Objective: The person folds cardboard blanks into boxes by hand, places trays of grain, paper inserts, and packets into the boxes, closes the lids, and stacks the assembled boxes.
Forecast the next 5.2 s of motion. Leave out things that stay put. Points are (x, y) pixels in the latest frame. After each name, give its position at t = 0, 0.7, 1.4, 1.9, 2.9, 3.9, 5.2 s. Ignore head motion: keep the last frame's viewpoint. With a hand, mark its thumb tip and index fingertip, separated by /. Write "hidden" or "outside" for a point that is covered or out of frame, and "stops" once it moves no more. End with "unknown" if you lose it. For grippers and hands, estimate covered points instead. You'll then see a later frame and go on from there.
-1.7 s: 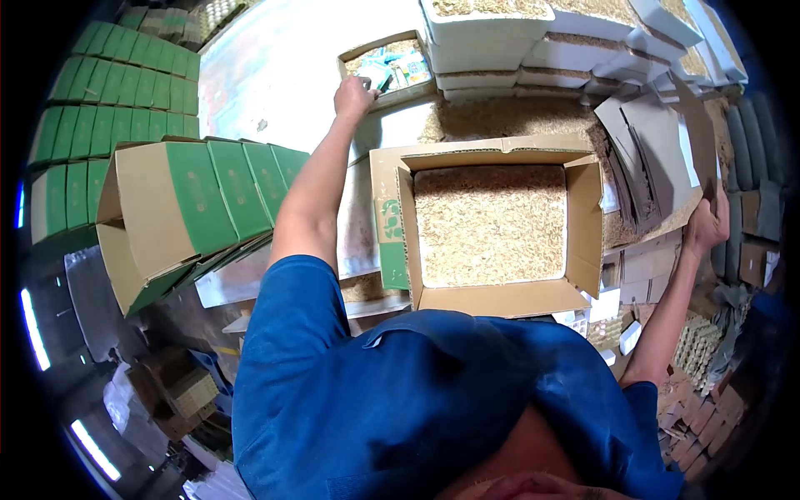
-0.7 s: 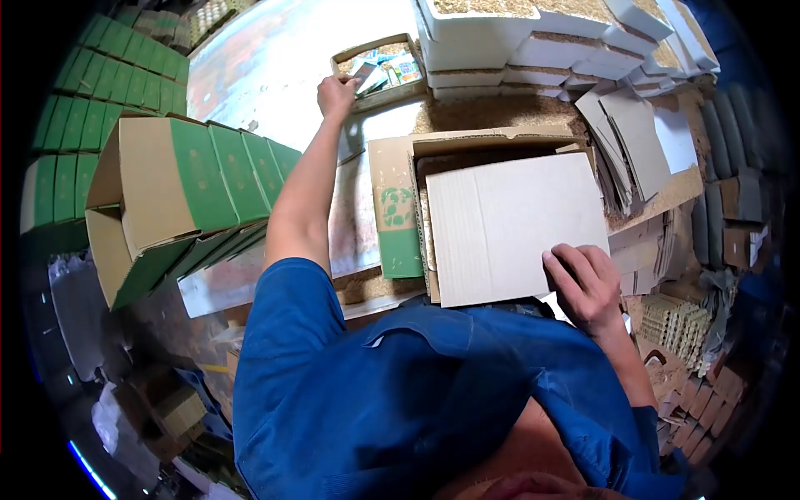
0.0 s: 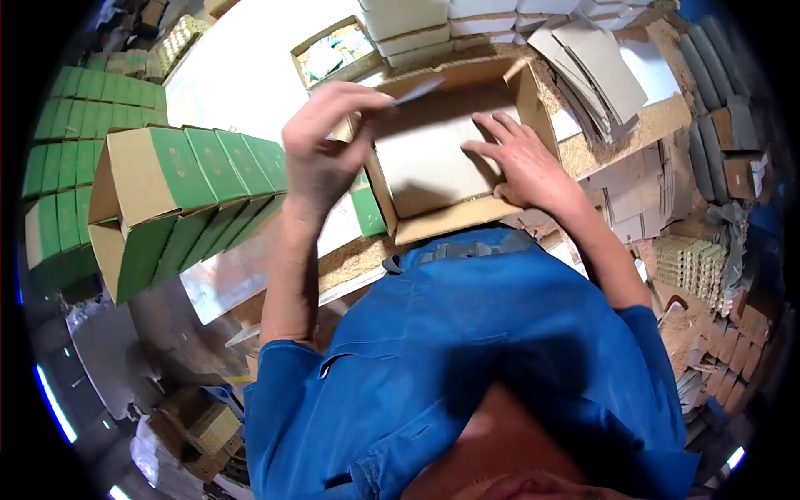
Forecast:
green and brown cardboard box: (452, 150) (449, 149) (440, 145) (408, 111) (93, 259) (89, 218) (91, 264)
small printed packet: (416, 91) (451, 180) (451, 180) (451, 180) (451, 180) (451, 180) hidden
green and brown cardboard box: (366, 206) (366, 206) (366, 206) (366, 206) (366, 206) (366, 206) (437, 136)
left hand: (377, 113)/(385, 100) (392, 174)/(377, 150) (397, 173)/(364, 136) (260, 210)/(255, 194) (121, 288)/(119, 273) (122, 270)/(116, 251) (355, 204)/(342, 196)
right hand: (507, 180)/(477, 142) (524, 154)/(523, 115) (503, 124)/(505, 106) (491, 91)/(466, 96) (110, 147)/(127, 147) (110, 181)/(153, 167) (526, 117)/(539, 99)

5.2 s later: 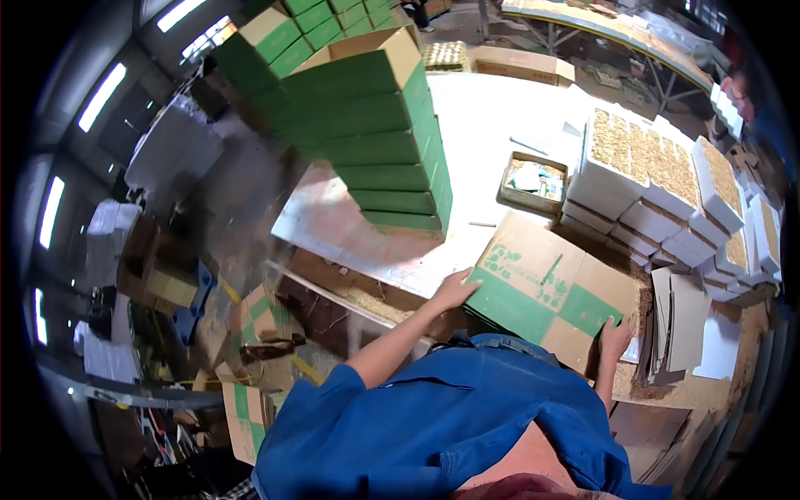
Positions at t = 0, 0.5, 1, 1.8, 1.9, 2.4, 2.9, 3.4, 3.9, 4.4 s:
green and brown cardboard box: (550, 290) (536, 279) (549, 283) (577, 303) (578, 304) (579, 302) (582, 323) (587, 290) (573, 275) (578, 273)
left hand: (475, 279)/(469, 268) (369, 53)/(362, 38) (495, 262)/(491, 247) (525, 255)/(526, 263) (533, 262)/(534, 266) (537, 274)/(542, 269) (540, 307)/(557, 293) (540, 228)/(549, 206) (529, 326)/(556, 283) (545, 273)/(524, 206)
right hand: (612, 320)/(629, 314) (609, 257)/(621, 245) (618, 295)/(635, 284) (700, 285)/(700, 278) (691, 278)/(697, 276) (674, 295)/(692, 272) (685, 280)/(700, 266) (653, 275)/(663, 240) (599, 248)/(648, 244) (628, 256)/(632, 240)

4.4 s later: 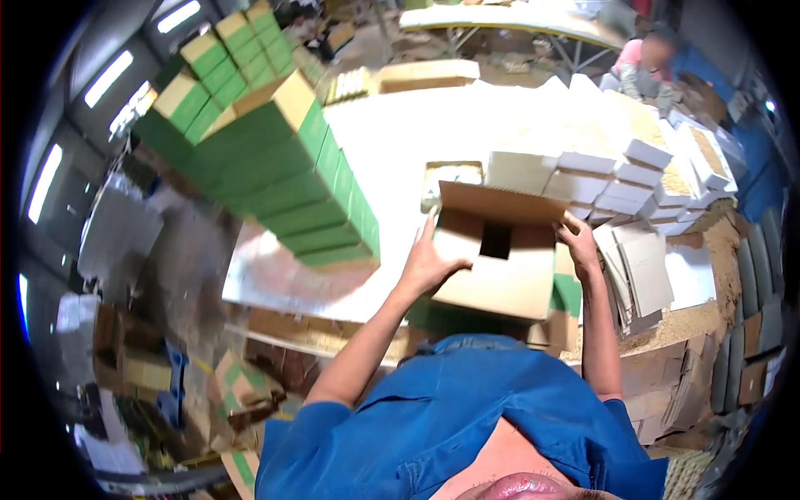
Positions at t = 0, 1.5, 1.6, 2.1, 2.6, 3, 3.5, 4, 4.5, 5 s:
green and brown cardboard box: (496, 256) (486, 292) (487, 263) (493, 273) (501, 279) (500, 273) (501, 280) (497, 311) (494, 274) (494, 274)
white foam tray of grain: (525, 131) (525, 131) (525, 131) (525, 131) (530, 138) (547, 142) (562, 232) (503, 266) (501, 262) (500, 276)
left hand: (472, 266)/(435, 210) (419, 242)/(430, 263) (427, 229)/(435, 248) (436, 252)/(435, 245) (451, 263)/(437, 240) (447, 261)/(434, 236) (447, 258)/(437, 236) (428, 251)/(440, 249) (491, 301)/(508, 249) (478, 312)/(510, 276)
right hand: (553, 225)/(555, 209) (542, 314)/(545, 292) (552, 267)/(550, 256) (524, 200)/(544, 217) (540, 142)/(539, 151) (551, 148)/(554, 162) (621, 221)/(607, 216) (555, 226)/(547, 232) (539, 241)/(540, 231) (626, 282)/(649, 268)

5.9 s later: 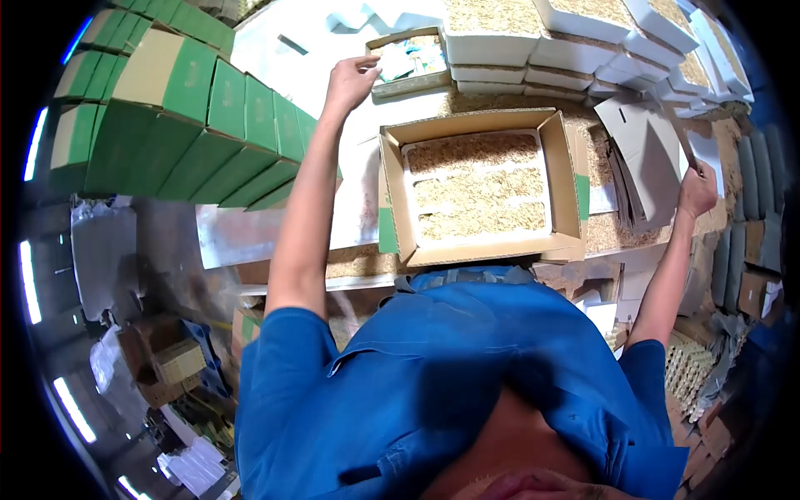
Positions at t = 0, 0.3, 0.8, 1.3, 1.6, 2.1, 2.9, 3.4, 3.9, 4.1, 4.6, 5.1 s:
green and brown cardboard box: (479, 187) (479, 187) (479, 187) (479, 187) (479, 187) (479, 187) (479, 187) (479, 187) (479, 187) (478, 184) (480, 195) (463, 194)
cardboard insert sheet: (678, 131) (669, 130) (636, 105) (472, 168) (465, 169) (502, 199) (472, 203) stops
small printed packet: hidden hidden (399, 67) (400, 63) (387, 59) (374, 48) (427, 132) (485, 171) (505, 187) (478, 174) stops
small blue printed packet: hidden hidden (399, 63) (399, 59) (386, 56) (373, 46) (431, 133) (483, 181) (431, 136) (377, 71) (392, 58) hidden
left hand: (380, 70)/(378, 58) (395, 75)/(386, 64) (389, 75)/(382, 69) (384, 70)/(379, 73) (375, 66)/(370, 69) (364, 56)/(362, 61) (397, 142)/(401, 137) (459, 189)/(463, 174) (401, 146)/(402, 143) (361, 77)/(360, 77) (393, 63)/(384, 57) (377, 193)/(383, 183)
right hand: (696, 160)/(697, 160) (697, 159)/(698, 157) (687, 139)/(690, 132) (477, 130)/(472, 112) (453, 133)/(453, 124) (457, 197)/(443, 171) (481, 189)/(488, 143) (500, 172)/(505, 167) (522, 176)/(524, 151) (559, 145)/(566, 123) (555, 158)/(565, 147) (536, 149)/(528, 140)

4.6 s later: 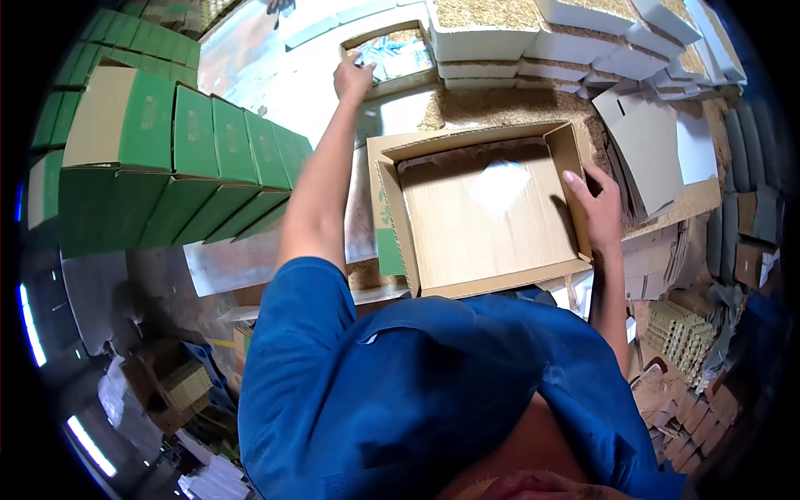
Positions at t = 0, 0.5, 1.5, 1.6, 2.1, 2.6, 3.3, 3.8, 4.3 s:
green and brown cardboard box: (485, 210) (464, 206) (470, 205) (474, 202) (469, 198) (460, 203) (449, 161) (95, 150) (106, 222)
left hand: (374, 64)/(363, 58) (375, 219)/(378, 204) (432, 220)/(378, 182) (444, 222)/(445, 197) (460, 224)/(462, 202) (441, 228)/(452, 214) (108, 353)/(87, 372) (118, 291)/(107, 285) (135, 299)/(113, 286)
right hand: (569, 173)/(575, 157) (545, 160)/(531, 145) (544, 164)/(529, 138) (538, 168)/(529, 142) (505, 178)/(513, 134) (515, 206)/(525, 159) (547, 160)/(517, 151) (76, 168)/(95, 135) (79, 190)/(91, 154)

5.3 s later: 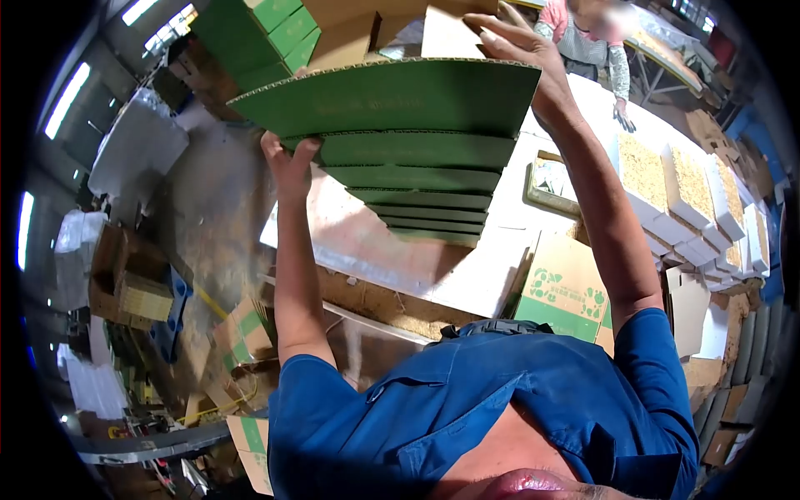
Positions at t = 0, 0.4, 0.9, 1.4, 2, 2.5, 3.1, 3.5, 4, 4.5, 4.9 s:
green and brown cardboard box: (394, 75) (400, 77) (414, 54) (441, 65) (440, 57) stops
green and brown cardboard box: (569, 290) (569, 290) (569, 290) (569, 290) (569, 290) (579, 296) (584, 299) (624, 290) (626, 322) (625, 323) (641, 314)
left hand: (315, 134)/(291, 102) (240, 142)/(282, 78) (277, 71)/(307, 58) (267, 75)/(295, 62) (269, 102)/(292, 88) (320, 206)/(323, 188) (525, 293)/(521, 281) (566, 295)/(572, 275) (582, 284)/(580, 284) (593, 294)/(591, 283) (605, 264)/(609, 243)
right hand: (484, 37)/(479, 14) (488, 6)/(480, 5) (460, 19)/(470, 24) outside/(487, 0) (582, 135)/(573, 130) (638, 313)/(650, 310) (636, 299)/(648, 296) (691, 296)/(687, 287) (696, 280)/(708, 277) (697, 290)/(697, 276) (701, 323)/(705, 281)

